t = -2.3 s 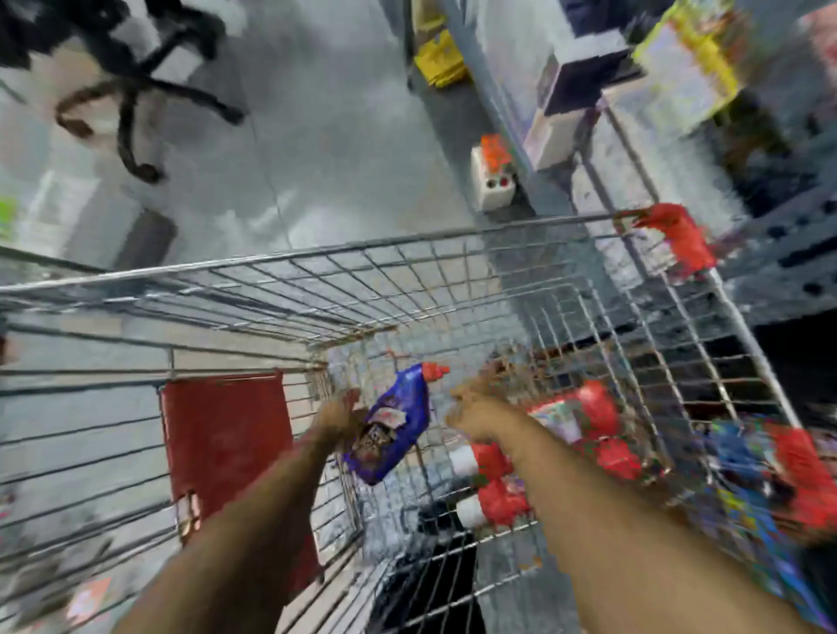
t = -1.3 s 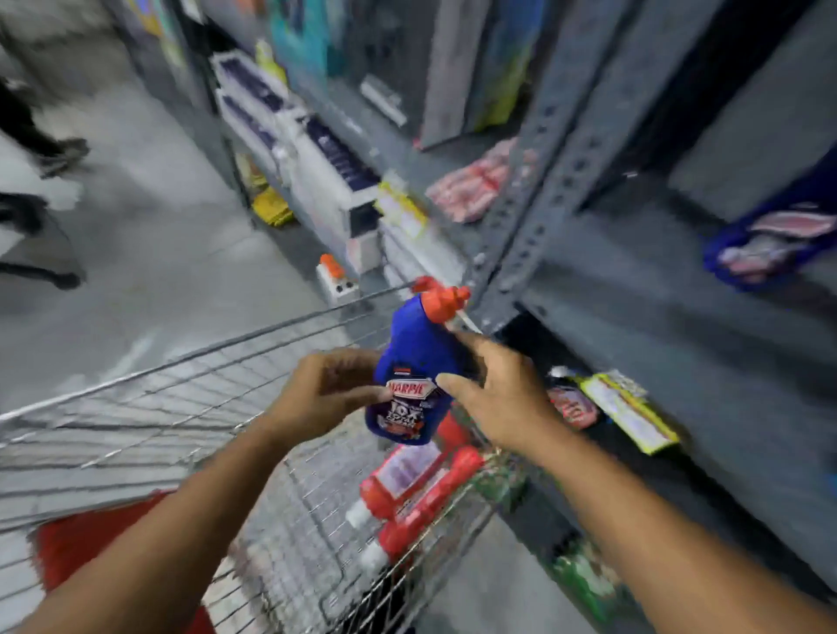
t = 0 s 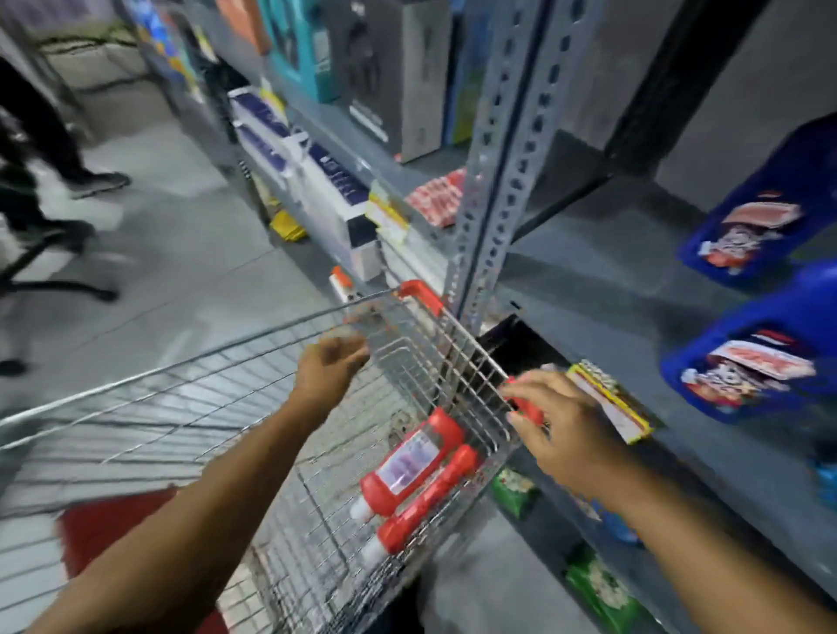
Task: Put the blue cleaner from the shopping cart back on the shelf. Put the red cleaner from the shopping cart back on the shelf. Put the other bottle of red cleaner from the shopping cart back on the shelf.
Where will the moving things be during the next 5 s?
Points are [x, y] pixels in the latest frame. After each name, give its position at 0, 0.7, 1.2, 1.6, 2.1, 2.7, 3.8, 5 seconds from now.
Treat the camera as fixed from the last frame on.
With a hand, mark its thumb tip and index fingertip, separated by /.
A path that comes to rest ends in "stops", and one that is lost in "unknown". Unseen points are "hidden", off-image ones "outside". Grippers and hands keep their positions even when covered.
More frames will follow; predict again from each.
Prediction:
red Harpic bottle with white cap: [408, 467] [396, 464] [376, 425] [360, 384] [438, 363] outside outside outside
red Harpic bottle with white cap: [425, 502] [425, 502] [425, 502] [425, 502] [425, 502] [425, 502] [425, 502] [405, 510]
left hand: [370, 353]/[369, 351] [369, 520]/[360, 515] [322, 462]/[329, 452] [341, 379]/[347, 369] [425, 350]/[441, 331] outside outside [391, 539]/[387, 521]
right hand: [512, 414]/[501, 395] [393, 455]/[387, 456] [383, 432]/[364, 415] [367, 395]/[368, 377] [449, 385]/[448, 351] outside outside [423, 483]/[421, 483]

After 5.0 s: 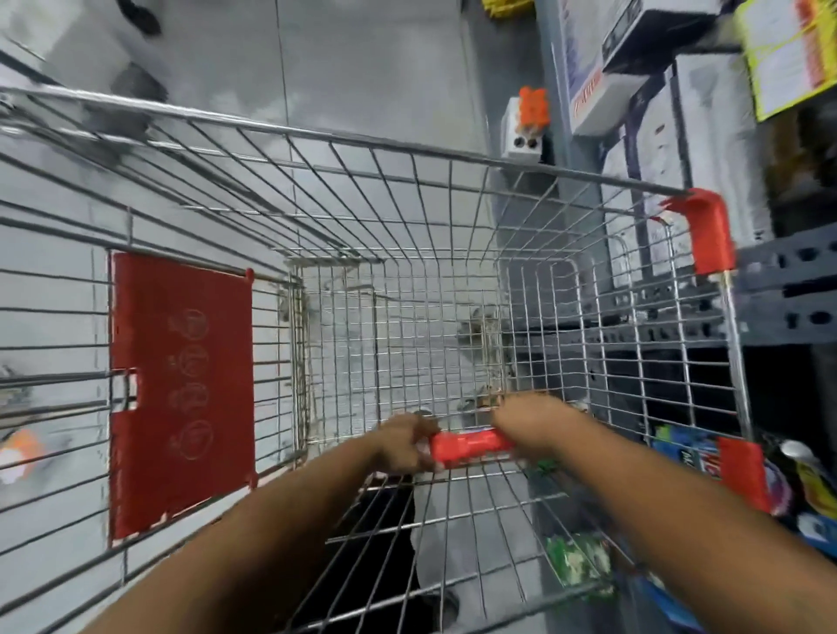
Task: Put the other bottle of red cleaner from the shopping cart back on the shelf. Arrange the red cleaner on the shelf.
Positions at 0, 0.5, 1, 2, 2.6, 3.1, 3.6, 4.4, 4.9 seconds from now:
red Harpic bottle with white cap: [471, 444] [531, 371] outside hidden hidden hidden hidden hidden hidden
left hand: [444, 469]/[446, 439] [492, 351]/[504, 308] unknown
right hand: [512, 443]/[509, 439] [548, 403]/[542, 368] outside unknown

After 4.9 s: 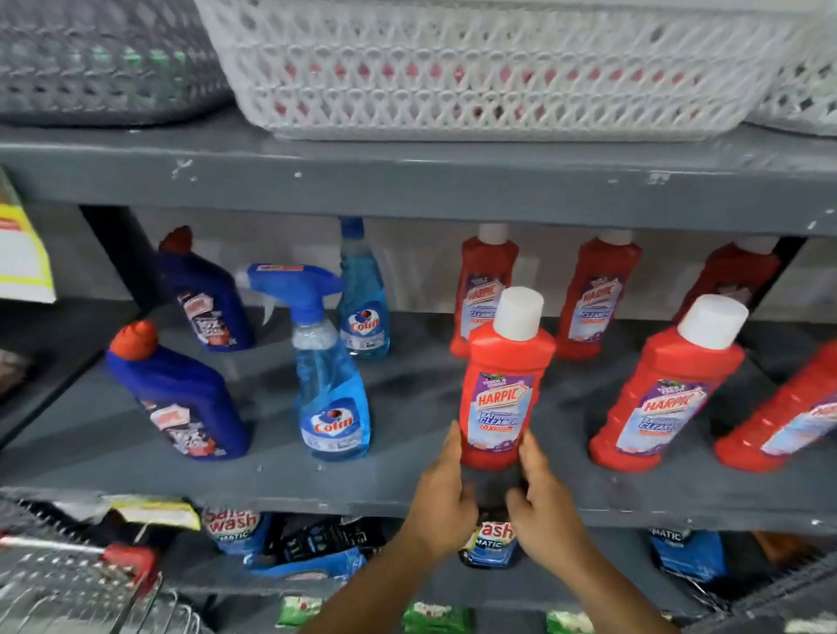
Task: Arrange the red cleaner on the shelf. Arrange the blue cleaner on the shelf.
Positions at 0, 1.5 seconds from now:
red Harpic bottle with white cap: [502, 388] [390, 418]
left hand: [459, 492]/[467, 418] [101, 482]/[120, 403]
right hand: [513, 493]/[517, 423] [165, 482]/[188, 404]

